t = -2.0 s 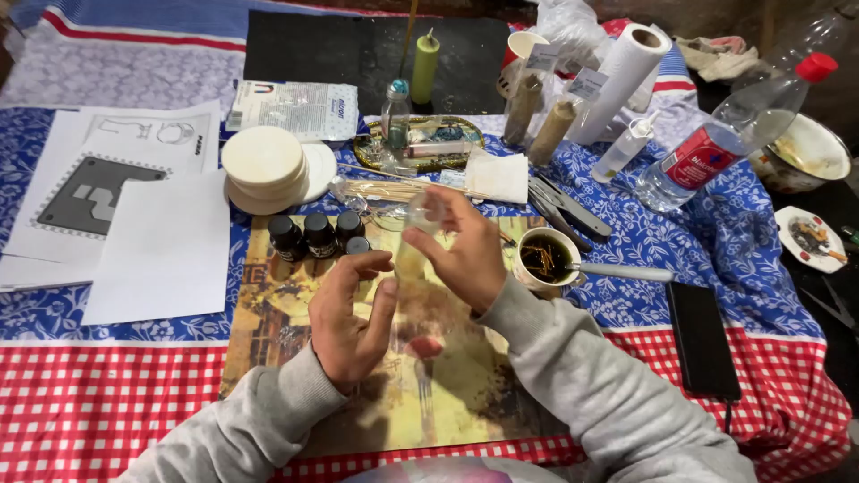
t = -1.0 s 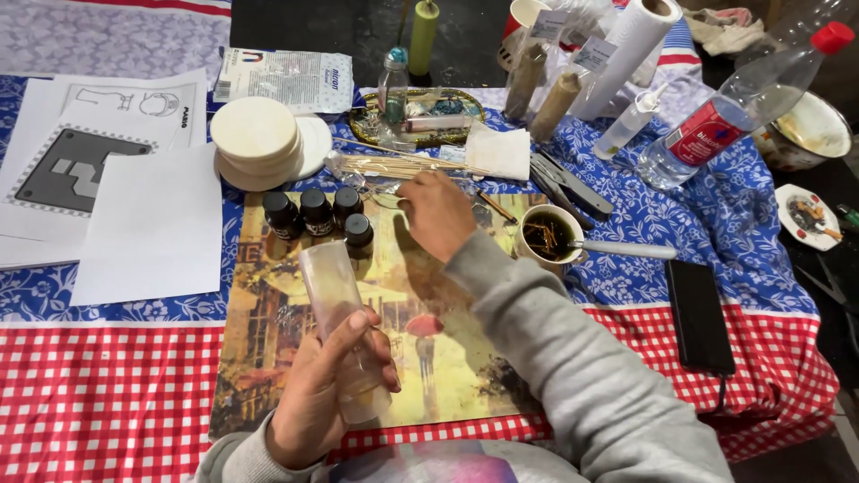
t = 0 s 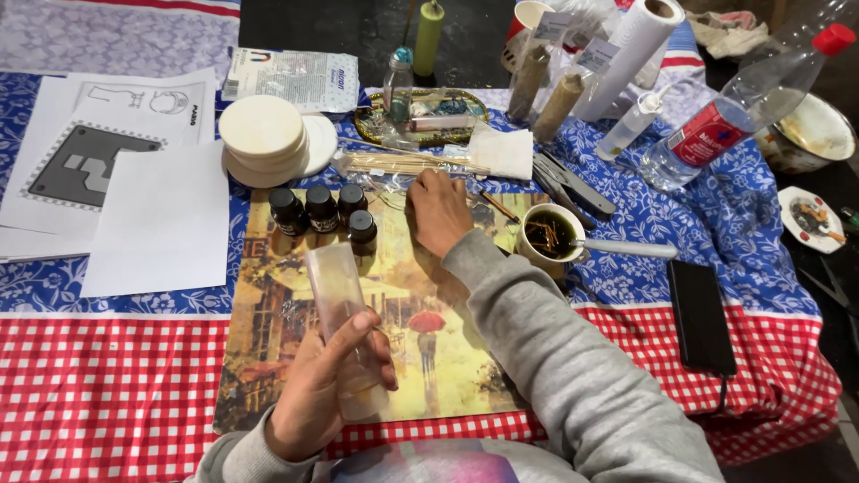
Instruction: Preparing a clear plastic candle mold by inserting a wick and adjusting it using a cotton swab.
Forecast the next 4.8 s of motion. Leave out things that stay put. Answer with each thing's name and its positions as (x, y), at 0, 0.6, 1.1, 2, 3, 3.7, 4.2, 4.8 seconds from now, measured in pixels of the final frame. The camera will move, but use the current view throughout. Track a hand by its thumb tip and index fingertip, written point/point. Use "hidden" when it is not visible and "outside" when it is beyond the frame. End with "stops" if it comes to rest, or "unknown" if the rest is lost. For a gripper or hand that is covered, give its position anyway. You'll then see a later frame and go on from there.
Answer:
clear plastic candle mold: (346, 330) (334, 298) (376, 231) (301, 246) (289, 296) (308, 312) (311, 314) (315, 248)
long pale wick string: hidden hidden hidden hidden hidden (376, 187) (392, 149) (413, 107)
short thin wick string: (399, 199) (471, 180) (472, 243) (494, 287) (468, 109) hidden hidden hidden
left hand: (362, 319)/(375, 322) (361, 302)/(375, 287) (416, 253)/(420, 214) (341, 269)/(346, 246) (324, 310)/(329, 285) (341, 330)/(345, 305) (346, 333)/(351, 307) (354, 277)/(349, 256)
right hand: (421, 214)/(414, 199) (476, 179)/(467, 188) (478, 252)/(466, 255) (515, 295)/(509, 306) (480, 107)/(482, 111) (381, 201)/(383, 195) (394, 146)/(390, 142) (414, 80)/(413, 76)

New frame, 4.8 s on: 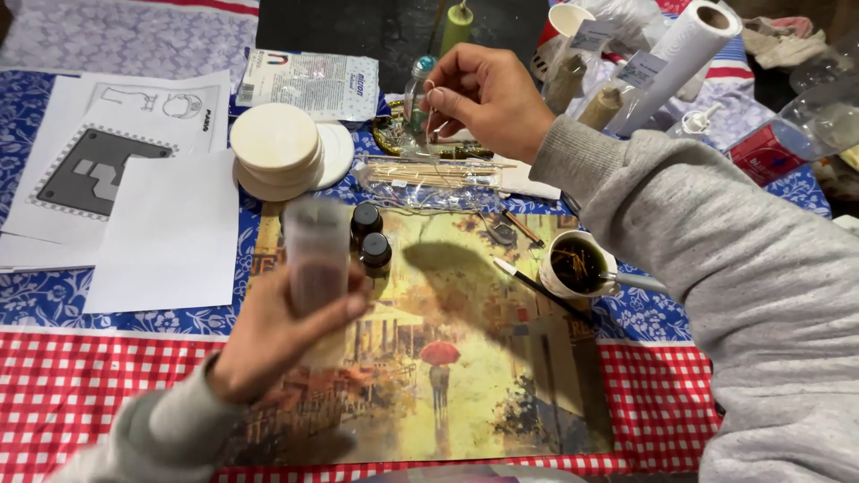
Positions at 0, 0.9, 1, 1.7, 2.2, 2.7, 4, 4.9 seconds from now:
clear plastic candle mold: (318, 275) (402, 247) (413, 270) (412, 377) (437, 423) (373, 266) (410, 305) (410, 304)
long pale wick string: (429, 121) (548, 64) (557, 79) (637, 179) (609, 235) (492, 323) (504, 324) (505, 325)
left hand: (359, 309)/(355, 281) (431, 272)/(447, 238) (447, 309)/(460, 263) (445, 418)/(466, 370) outside/(483, 416) (379, 277)/(414, 221) (424, 330)/(427, 273) (422, 327)/(425, 271)
right hand: (431, 92)/(430, 87) outside/(555, 2) (579, 10)/(566, 28) (643, 176)/(630, 185) (600, 231)/(586, 226) (501, 330)/(488, 325) (506, 333)/(510, 320) (507, 340)/(512, 320)

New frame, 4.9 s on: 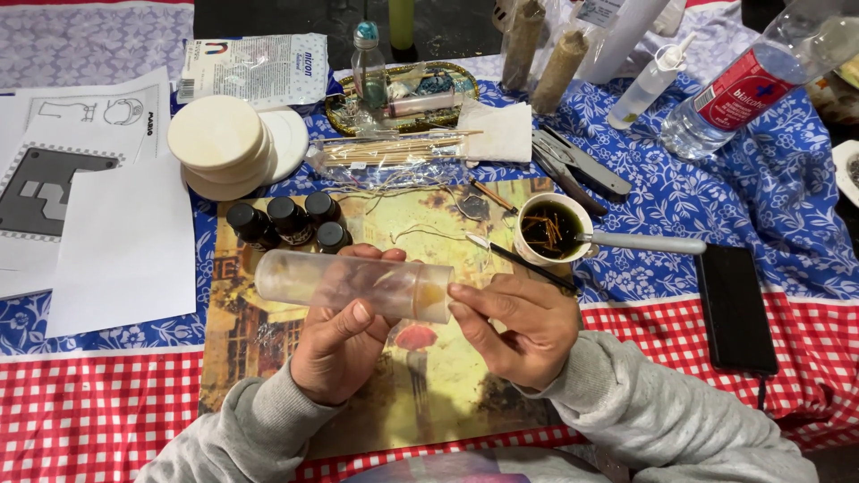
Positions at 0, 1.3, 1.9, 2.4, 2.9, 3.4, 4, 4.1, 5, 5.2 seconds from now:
clear plastic candle mold: (356, 284) (354, 285) (355, 285) (355, 285) (346, 281) (348, 282) (346, 396) (347, 400) (326, 383) (339, 384)
long pale wick string: (451, 295) (454, 295) (456, 298) (455, 297) (446, 287) (431, 283) (421, 384) (420, 387) (390, 368) (394, 370)
left hand: (366, 307)/(373, 249) (370, 310)/(374, 251) (376, 313)/(375, 251) (377, 312)/(376, 252) (370, 304)/(365, 244) (377, 306)/(366, 246) (383, 424)/(364, 357) (382, 426)/(362, 360) (356, 404)/(339, 342) (370, 406)/(354, 344)
right hand: (456, 310)/(456, 289) (457, 306)/(460, 287) (455, 314)/(461, 286) (453, 319)/(461, 287) (457, 300)/(451, 278) (458, 294)/(452, 274) (445, 383)/(452, 371) (444, 388)/(449, 382) (459, 378)/(450, 350) (451, 370)/(448, 359)

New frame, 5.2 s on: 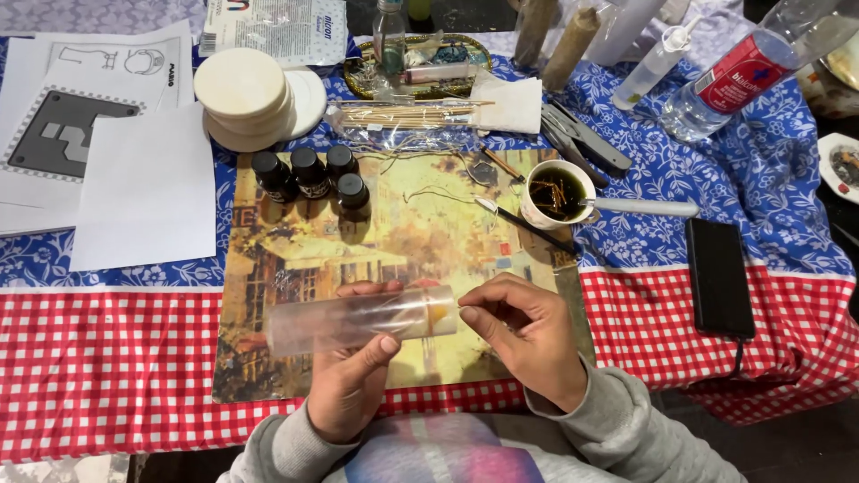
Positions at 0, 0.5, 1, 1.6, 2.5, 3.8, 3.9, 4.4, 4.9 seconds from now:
long pale wick string: (413, 311) (415, 313) (406, 305) (395, 304) (382, 305) stops
left hand: (393, 339)/(376, 286) (396, 336)/(375, 284) (385, 326)/(374, 278) stops
right hand: (467, 313)/(464, 304) (461, 314)/(464, 313) (467, 315)/(460, 299) (468, 319)/(467, 305) (470, 314)/(461, 285) (460, 314)/(467, 283) (461, 318)/(463, 291) (463, 312)/(455, 293) (454, 311)/(455, 291)

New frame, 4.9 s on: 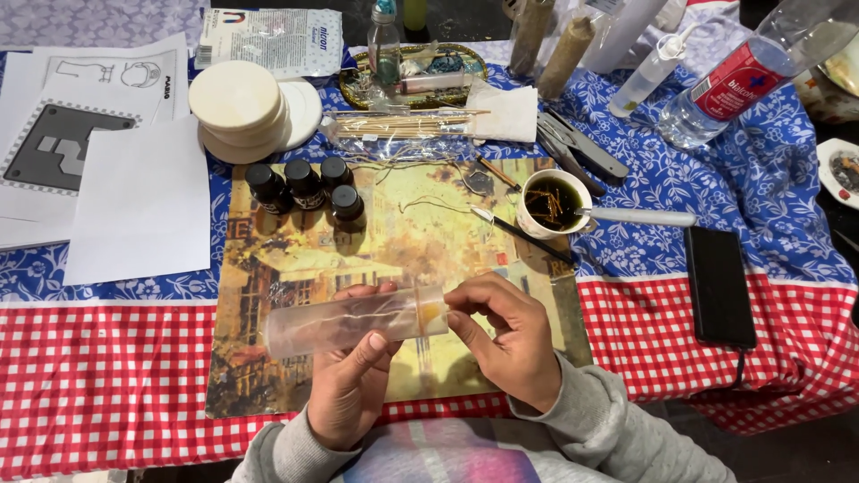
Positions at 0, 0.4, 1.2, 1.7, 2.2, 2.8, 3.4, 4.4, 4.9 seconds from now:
clear plastic candle mold: (358, 321) (360, 323) (360, 321) (363, 322) (365, 323) (363, 327) (360, 333) (341, 315) (334, 315)
long pale wick string: (372, 318) (372, 320) (371, 321) (372, 323) (373, 323) (364, 336) (358, 345) (336, 319) (329, 318)
left hand: (377, 335)/(366, 287) (387, 337)/(370, 289) (382, 333)/(369, 288) (387, 335)/(374, 288) (390, 338)/(376, 288) (395, 345)/(376, 292) (394, 350)/(372, 299) (337, 332)/(356, 287) (339, 328)/(346, 291)
right hand: (449, 318)/(450, 298) (450, 313)/(456, 302) (449, 318)/(454, 298) (456, 324)/(450, 308) (455, 321)/(456, 305) (450, 320)/(451, 314) (443, 327)/(445, 313) (525, 174)/(520, 168) (499, 144)/(475, 145)

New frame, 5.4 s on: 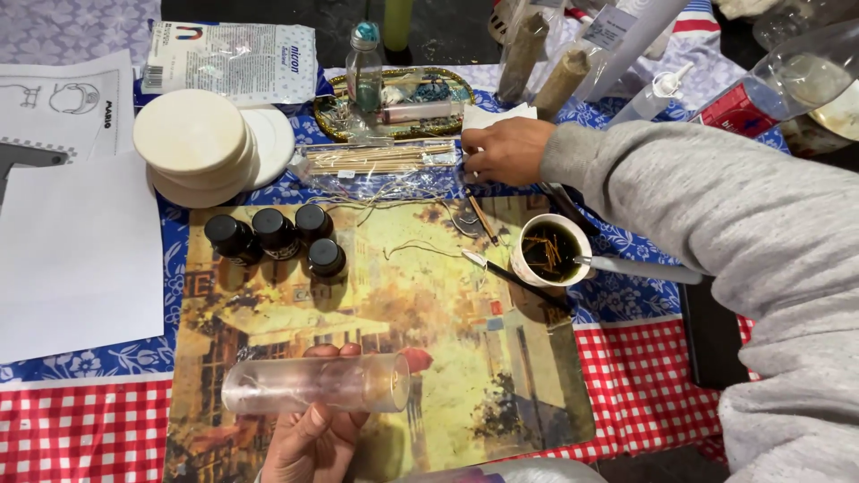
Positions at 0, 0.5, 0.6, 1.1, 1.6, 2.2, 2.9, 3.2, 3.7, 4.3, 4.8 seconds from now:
clear plastic candle mold: (317, 385) (320, 382) (322, 381) (336, 380) (310, 330) (342, 311) (350, 313) (352, 313) (354, 318) (342, 312) (341, 313)
long pale wick string: (311, 389) (314, 386) (316, 386) (324, 391) (292, 343) (340, 313) (359, 312) (360, 313) (360, 313) (339, 319) (338, 322)
small white putty lump: hidden hidden hidden (490, 344) (463, 317) (461, 316) (459, 314) (467, 313) (469, 335) (468, 324) (465, 324)
left hand: (325, 402)/(329, 351) (325, 400)/(332, 348) (324, 401)/(334, 347) (343, 397)/(355, 340) (335, 347)/(334, 289) (360, 334)/(365, 279) (367, 332)/(371, 279) (368, 332)/(372, 281) (372, 336)/(376, 287) (359, 331)/(362, 275) (358, 333)/(361, 277)
right hand: (480, 181)/(472, 169) (505, 169)/(484, 145) (532, 218)/(507, 202) (492, 343)/(481, 350) (476, 315)/(441, 307) (453, 303)/(444, 320) (454, 319)/(445, 320) (475, 319)/(458, 308) (474, 334)/(458, 333) (469, 338)/(449, 311) (473, 319)/(453, 327)

